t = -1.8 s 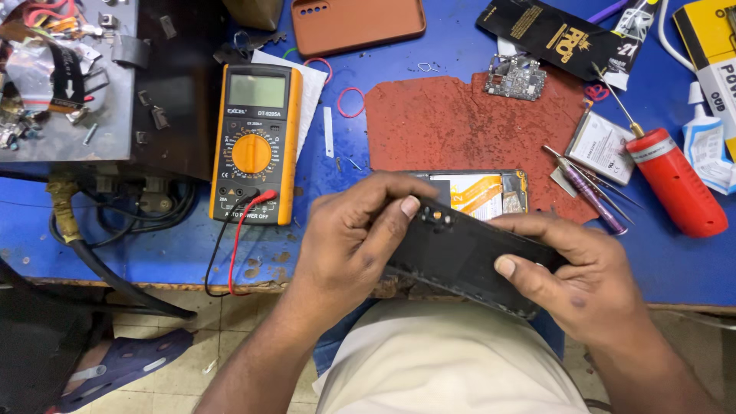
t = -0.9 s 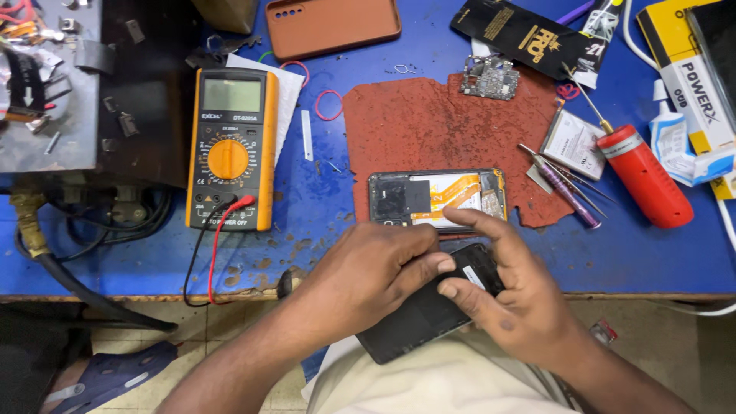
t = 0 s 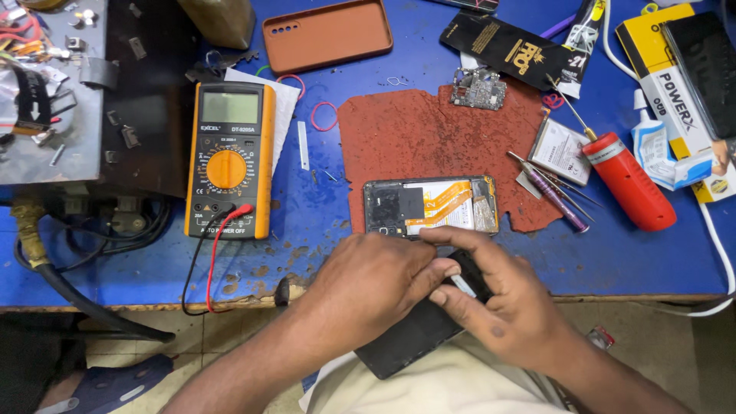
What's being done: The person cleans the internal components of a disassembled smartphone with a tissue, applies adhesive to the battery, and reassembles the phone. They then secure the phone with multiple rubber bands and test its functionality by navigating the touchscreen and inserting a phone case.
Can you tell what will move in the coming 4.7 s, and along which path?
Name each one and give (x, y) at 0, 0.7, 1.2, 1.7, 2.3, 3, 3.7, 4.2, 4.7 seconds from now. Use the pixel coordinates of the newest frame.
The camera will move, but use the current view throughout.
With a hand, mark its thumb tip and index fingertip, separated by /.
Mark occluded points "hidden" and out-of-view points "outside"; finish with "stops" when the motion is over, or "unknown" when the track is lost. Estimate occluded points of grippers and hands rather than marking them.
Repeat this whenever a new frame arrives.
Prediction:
black phone back cover: (422, 316) (449, 141) stops
white tissue: (469, 61) hidden hidden hidden (429, 183) (371, 292) (376, 293) (450, 277) (392, 254)
left hand: (449, 269)/(426, 277) (310, 215)/(328, 194) (321, 205)/(327, 196) (314, 201)/(322, 192) (381, 212)/(383, 188) (352, 323)/(370, 246) (369, 298)/(370, 260) (352, 267)/(336, 237) (325, 237)/(315, 210)
right hand: (439, 295)/(432, 238) (457, 57)/(460, 42) (463, 62)/(482, 45) (466, 60)/(483, 47) (462, 173)/(461, 152) (424, 311)/(421, 288) (419, 312)/(412, 289) (435, 277)/(441, 261) (408, 263)/(394, 246)

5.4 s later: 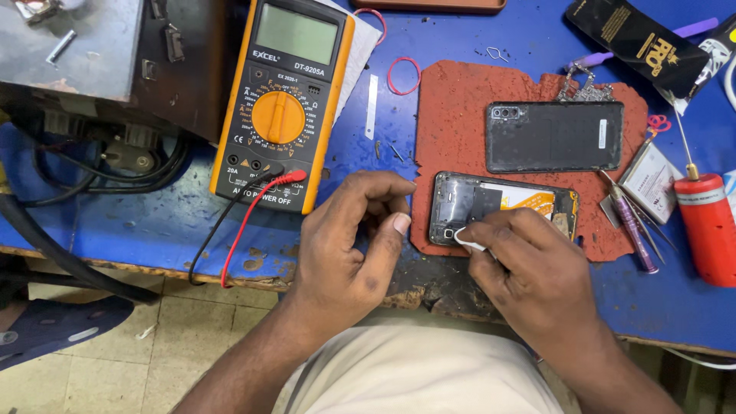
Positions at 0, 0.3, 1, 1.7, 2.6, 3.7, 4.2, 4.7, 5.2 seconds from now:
black phone back cover: (553, 137) (553, 137) (553, 137) (553, 137) (553, 137) (553, 137) (553, 137) (553, 137) (604, 135)
white tissue: (467, 240) (464, 244) (467, 243) (458, 242) (455, 243) (449, 242) (451, 243) (648, 193) (689, 206)
left hand: (400, 216)/(401, 188) (400, 216)/(403, 189) (402, 216)/(407, 191) (404, 217)/(411, 194) (402, 218)/(411, 196) (405, 219)/(412, 195) (405, 217)/(412, 197) (493, 165)/(486, 117) (556, 139)/(554, 103)
right hand: (475, 252)/(469, 232) (475, 259)/(467, 237) (474, 254)/(468, 234) (467, 252)/(459, 233) (469, 254)/(457, 235) (458, 256)/(451, 234) (462, 257)/(453, 238) (645, 196)/(648, 190) (680, 207)/(692, 201)

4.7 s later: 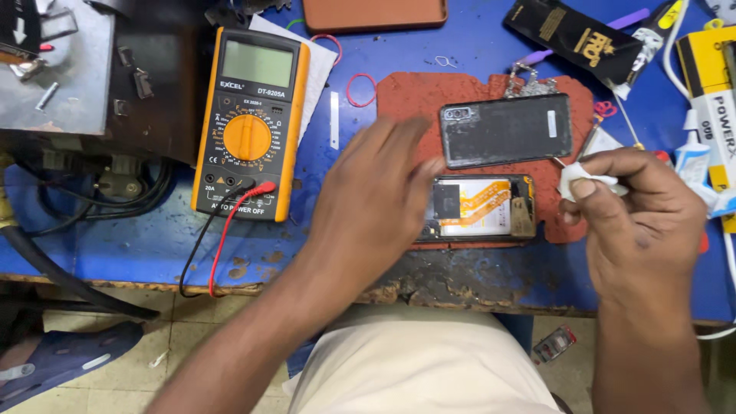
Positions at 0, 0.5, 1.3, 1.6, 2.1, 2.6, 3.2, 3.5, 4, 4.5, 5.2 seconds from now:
black phone back cover: (506, 130) (534, 134) (518, 222) (514, 224) (510, 227) (516, 225) (498, 234) (495, 235) (502, 239) (492, 237) (504, 230)
white tissue: (583, 182) (618, 189) (545, 196) (542, 199) (554, 202) (574, 196) (522, 205) (515, 207) (547, 207) (507, 205) (572, 185)
left hand: (434, 171)/(421, 130) (494, 142)/(486, 111) (511, 220)/(527, 186) (500, 218)/(517, 185) (488, 220)/(498, 190) (483, 209)/(486, 184) (485, 225)/(497, 194) (484, 225)/(492, 195) (482, 226)/(492, 201) (481, 229)/(493, 198) (464, 216)/(472, 190)
right hand: (580, 184)/(583, 179) (611, 191)/(621, 184) (549, 209)/(555, 192) (544, 214)/(546, 195) (557, 210)/(549, 194) (566, 193)/(566, 177) (525, 217)/(520, 197) (522, 214)/(515, 195) (542, 212)/(538, 197) (513, 215)/(512, 197) (575, 187)/(564, 166)

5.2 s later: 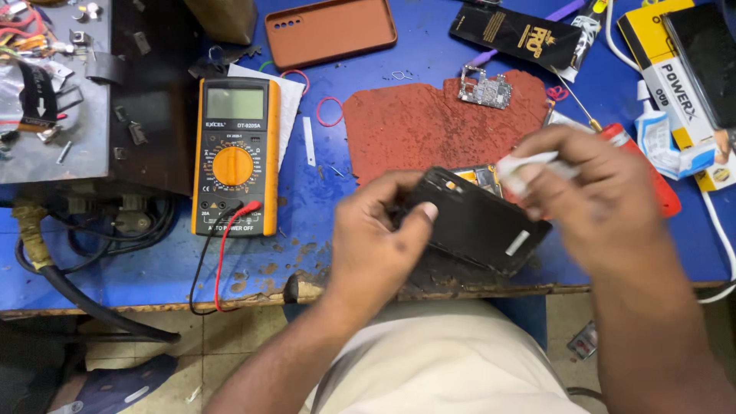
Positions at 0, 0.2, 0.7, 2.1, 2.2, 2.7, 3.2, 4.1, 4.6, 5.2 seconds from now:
black phone back cover: (476, 221) (458, 198) (413, 120) (412, 137) stops
white tissue: (527, 170) (586, 143) (547, 187) stops
black and white glue tube with yellow label: (581, 38) (581, 38) (581, 38) (694, 84) (645, 149) (484, 270) (437, 273) (423, 217) (425, 198) (427, 185)
left hand: (432, 210)/(436, 185) (412, 186)/(414, 161) (368, 129)/(350, 83) (430, 249)/(448, 168) (442, 246)/(448, 168) (395, 258)/(383, 246) (355, 265)/(347, 256) (320, 245)/(314, 250) stops
right hand: (529, 172)/(515, 154) (576, 145)/(588, 127) (624, 122)/(629, 108) (708, 94)/(707, 84) (687, 150)/(687, 127) (590, 271)/(481, 237) (482, 332)/(448, 266) (448, 213)/(430, 196) (454, 187)/(432, 180) (462, 171)/(431, 166)

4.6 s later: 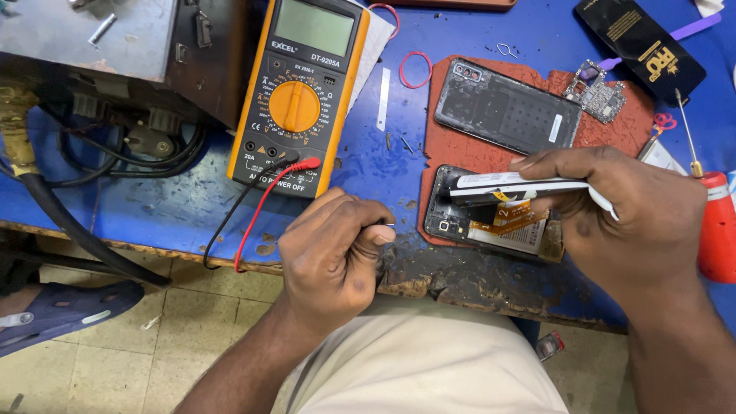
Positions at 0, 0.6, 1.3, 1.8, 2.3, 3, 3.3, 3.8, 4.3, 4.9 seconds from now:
black and white glue tube with yellow label: (529, 190) (532, 174) (536, 161) (551, 163) (569, 171) (599, 178) (610, 184) (637, 195) (663, 202) (668, 216)
left hand: (399, 221)/(383, 222) (402, 222)/(384, 221) (406, 224)/(389, 220) (405, 220)/(389, 217) (402, 215)/(388, 214) (398, 209)/(384, 210) stops
right hand: (556, 183)/(541, 170) (573, 167)/(542, 152) (558, 141)/(551, 135) (560, 148)/(562, 136) (561, 170)/(579, 148) (609, 166)/(613, 160) (636, 172)/(626, 162) (651, 179)/(648, 176) (678, 186)/(676, 185) (685, 205)/(678, 201)

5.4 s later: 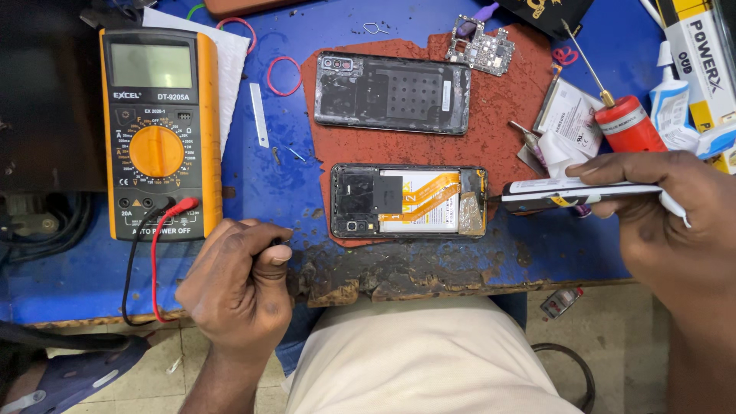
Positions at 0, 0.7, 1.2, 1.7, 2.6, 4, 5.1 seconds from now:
black and white glue tube with yellow label: (588, 194) (589, 221) (588, 233) (568, 234) (519, 230) (459, 226) (415, 218)
left hand: (291, 228)/(277, 234) (289, 228)/(277, 231) (291, 228)/(278, 232) (290, 229)/(277, 233) (287, 235)/(272, 218) (285, 252)/(267, 244) (274, 256)/(264, 252)
right hand: (615, 180)/(599, 171) (620, 211)/(598, 197) (620, 231)/(599, 208) (606, 219)/(578, 213) (556, 222)/(531, 207) (507, 226)/(470, 200) (464, 217)/(418, 193)

